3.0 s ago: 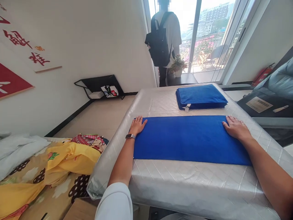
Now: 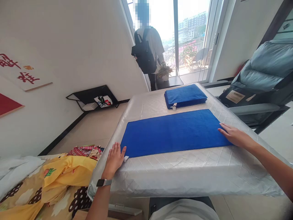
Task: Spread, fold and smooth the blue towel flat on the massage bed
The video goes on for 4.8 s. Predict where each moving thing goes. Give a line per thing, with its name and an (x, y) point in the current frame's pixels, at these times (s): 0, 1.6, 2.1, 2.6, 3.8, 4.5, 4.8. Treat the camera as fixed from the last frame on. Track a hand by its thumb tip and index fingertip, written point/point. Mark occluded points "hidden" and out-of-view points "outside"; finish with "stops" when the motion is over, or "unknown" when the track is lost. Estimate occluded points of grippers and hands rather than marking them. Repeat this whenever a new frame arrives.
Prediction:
blue towel: (173, 133) (173, 134) (175, 132) (153, 134) (146, 137) (143, 135) (153, 135)
left hand: (125, 148)/(119, 143) (239, 144)/(238, 142) (234, 140)/(236, 140) (153, 149)/(156, 148) (122, 154)/(123, 155) (118, 153)/(119, 152) (105, 135)/(103, 133)
right hand: (219, 129)/(218, 123) (209, 109)/(208, 108) (209, 104)/(211, 106) (157, 109)/(155, 109) (131, 124)/(130, 124) (144, 111)/(143, 110) (176, 97)/(175, 94)

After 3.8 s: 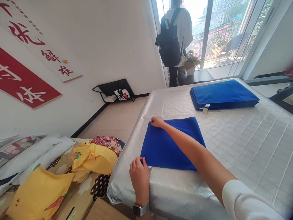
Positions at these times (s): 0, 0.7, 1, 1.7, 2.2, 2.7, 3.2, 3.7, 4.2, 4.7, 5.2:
blue towel: (173, 145) (178, 142) (198, 144) (225, 131) (253, 160) (282, 165) (212, 146) (205, 146) (209, 146) (252, 184) (222, 117)
left hand: (144, 158)/(143, 159) (142, 161)/(142, 158) (137, 151)/(133, 145) (169, 113)/(163, 106) (180, 138)/(172, 124) unknown
right hand: (152, 124)/(151, 123) (180, 114)/(177, 112) (281, 104)/(275, 96) outside unknown

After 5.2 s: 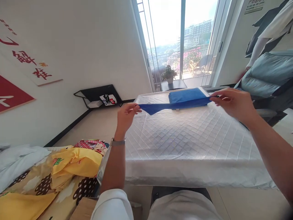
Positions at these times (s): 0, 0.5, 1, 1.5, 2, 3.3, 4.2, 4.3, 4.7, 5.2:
blue towel: (173, 106) (173, 126) stops
left hand: (140, 107)/(138, 106) (153, 138)/(151, 138) (151, 140)/(151, 140) (152, 141)/(153, 142) (150, 142)/(151, 142) (166, 131)/(163, 126) (156, 129)/(152, 125) (156, 129)/(152, 125) (156, 128)/(152, 124) (192, 122)/(188, 117)
right hand: (209, 100)/(209, 98) (199, 138)/(197, 139) (199, 140)/(197, 141) (202, 140)/(198, 141) (189, 135)/(189, 128) (188, 135)/(189, 127) (182, 122)/(185, 117) (182, 122)/(186, 117) (183, 122)/(186, 117) (186, 123)/(186, 117)

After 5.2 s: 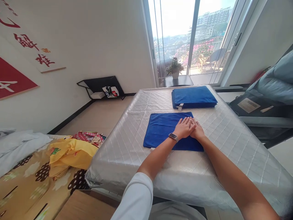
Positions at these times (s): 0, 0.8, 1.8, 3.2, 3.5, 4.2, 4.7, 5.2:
left hand: (195, 126)/(191, 120) (157, 123)/(152, 119) (188, 120)/(184, 114) unknown
right hand: (188, 126)/(189, 119) (186, 123)/(190, 117) (185, 118)/(188, 113) unknown

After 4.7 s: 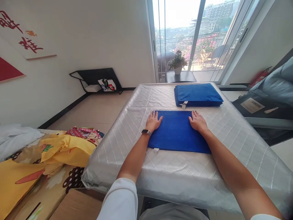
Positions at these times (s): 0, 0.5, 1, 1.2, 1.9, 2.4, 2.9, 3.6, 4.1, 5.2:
left hand: (162, 117)/(157, 112) (163, 117)/(157, 112) (163, 117)/(156, 112) (168, 116)/(160, 111) (181, 117)/(176, 112) (160, 115)/(155, 112) (161, 115)/(155, 111) (182, 121)/(177, 115) (184, 122)/(179, 116) (164, 122)/(158, 116)
right hand: (190, 117)/(193, 112) (188, 117)/(191, 112) (188, 117)/(191, 112) (188, 117)/(191, 111) (189, 117)/(192, 112) (190, 117)/(192, 112) (191, 117)/(193, 112) (191, 121)/(193, 116) (191, 121)/(193, 116) (193, 129)/(195, 121)

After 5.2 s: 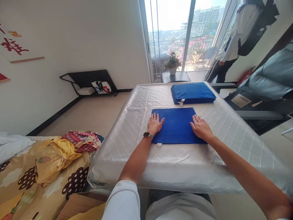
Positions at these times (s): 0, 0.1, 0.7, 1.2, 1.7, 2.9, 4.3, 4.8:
left hand: (164, 119)/(157, 114) (164, 119)/(157, 114) (194, 135)/(191, 126) (160, 140)/(154, 130) (160, 141)/(155, 130) (182, 135)/(176, 125) (163, 123)/(156, 118) (162, 123)/(156, 118)
right hand: (191, 123)/(192, 117) (191, 128)/(193, 121) (192, 133)/(193, 125) (192, 132)/(193, 125) (196, 135)/(196, 127) (188, 123)/(191, 117) (188, 116)/(191, 111) (185, 113)/(189, 108)

